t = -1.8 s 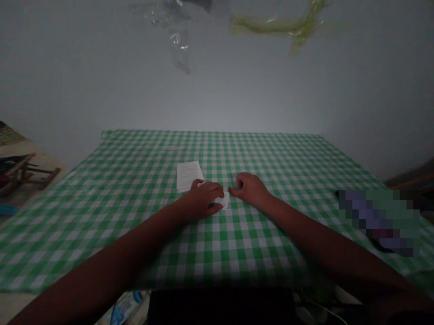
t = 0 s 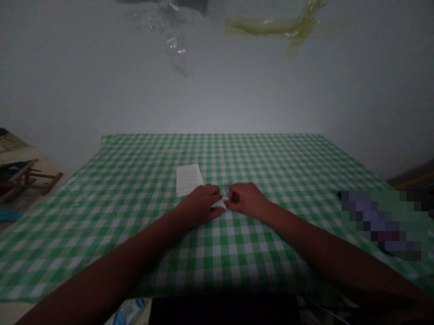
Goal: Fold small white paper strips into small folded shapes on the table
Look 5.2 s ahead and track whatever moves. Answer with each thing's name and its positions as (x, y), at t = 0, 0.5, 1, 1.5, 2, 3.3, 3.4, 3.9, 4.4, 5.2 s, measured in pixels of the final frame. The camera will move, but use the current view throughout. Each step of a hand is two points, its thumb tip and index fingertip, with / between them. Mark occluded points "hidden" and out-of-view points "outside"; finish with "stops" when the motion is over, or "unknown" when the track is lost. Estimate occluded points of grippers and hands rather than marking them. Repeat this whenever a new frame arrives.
right hand: (227, 203)/(232, 201) (227, 203)/(231, 200) (226, 204)/(232, 201) (229, 198)/(235, 199) (233, 192)/(233, 193) (232, 201)/(238, 201) (235, 197)/(239, 198) (230, 202)/(235, 202) (232, 197)/(237, 198) (239, 211)/(242, 210)

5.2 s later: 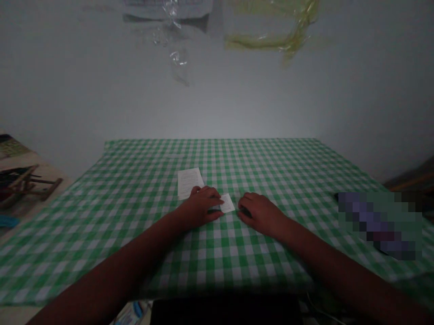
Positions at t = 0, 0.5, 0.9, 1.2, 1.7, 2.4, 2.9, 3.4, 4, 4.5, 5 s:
left hand: (221, 215)/(224, 205) (220, 215)/(224, 205) (212, 209)/(222, 203) (214, 210)/(222, 207) (214, 211)/(218, 208) (218, 214)/(224, 210) (220, 209)/(222, 207) (222, 217)/(227, 209) (221, 215)/(228, 212) (223, 212)/(226, 210) (220, 209)/(223, 205)
right hand: (240, 213)/(242, 212) (239, 219)/(238, 220) (226, 189)/(219, 188) (230, 176)/(227, 171) (225, 209)/(219, 203) (223, 213)/(224, 210) (223, 210)/(225, 212) (232, 199)/(229, 200) (235, 206)/(229, 207) (232, 212)/(229, 217) (226, 202)/(227, 201)

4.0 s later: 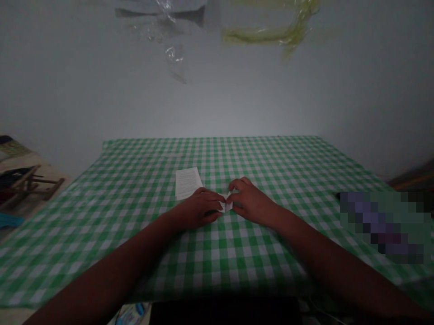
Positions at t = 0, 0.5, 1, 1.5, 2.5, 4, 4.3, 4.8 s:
small folded white paper: (225, 204) (224, 205) (220, 201) (218, 198) stops
left hand: (219, 216)/(226, 213) (221, 213)/(225, 211) (219, 210)/(221, 205) (218, 207)/(217, 199) (215, 205)/(217, 200) (217, 205)/(218, 198) (217, 206)/(219, 196) (217, 205)/(221, 199)
right hand: (234, 206)/(227, 207) (230, 213)/(227, 218) (225, 203)/(225, 201) (225, 208)/(220, 201) (226, 211)/(220, 200) stops

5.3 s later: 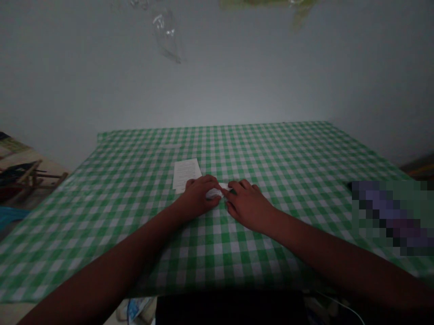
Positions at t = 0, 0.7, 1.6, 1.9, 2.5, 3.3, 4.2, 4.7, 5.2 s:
right hand: (228, 204)/(222, 192) (227, 204)/(222, 191) (240, 198)/(231, 193) (242, 187)/(238, 185) (230, 189)/(232, 190) (229, 195)/(231, 188) (227, 188)/(231, 185) (226, 188)/(231, 184) (229, 192)/(231, 185)

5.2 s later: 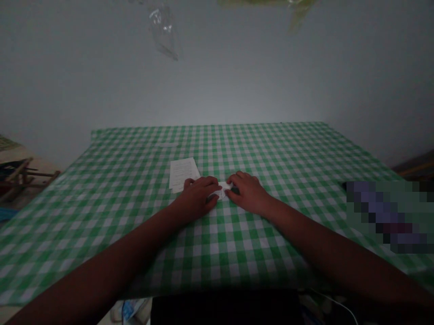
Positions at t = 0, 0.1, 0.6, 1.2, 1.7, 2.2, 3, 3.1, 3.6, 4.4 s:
left hand: (216, 198)/(222, 191) (216, 198)/(221, 191) (216, 199)/(222, 191) (218, 198)/(222, 191) (219, 198)/(222, 191) (216, 202)/(223, 192) (209, 195)/(220, 190) (205, 194)/(219, 190) (215, 199)/(217, 200) (218, 194)/(215, 195)
right hand: (226, 191)/(228, 185) (227, 192)/(228, 185) (222, 198)/(228, 186) (224, 195)/(229, 185) (236, 181)/(236, 178) (233, 199)/(223, 202) (232, 201)/(222, 203) (232, 201)/(221, 202) (235, 202)/(221, 206) (232, 201)/(219, 200)

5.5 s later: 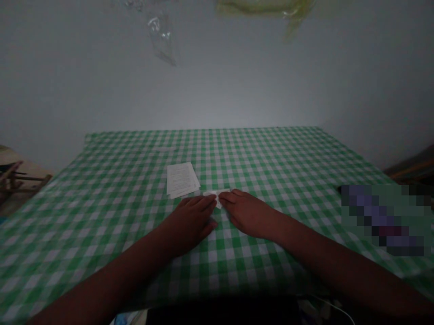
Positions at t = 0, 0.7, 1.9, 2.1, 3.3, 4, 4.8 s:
left hand: (214, 224)/(220, 205) (214, 224)/(220, 204) (214, 223)/(219, 204) (213, 223)/(219, 206) (210, 225)/(222, 210) (211, 222)/(221, 210) (211, 213)/(212, 214)
right hand: (229, 213)/(216, 203) (230, 215)/(217, 204) (232, 214)/(216, 209) (234, 213)/(215, 205) (232, 211)/(216, 204) (230, 210)/(217, 202) (226, 204)/(224, 205)

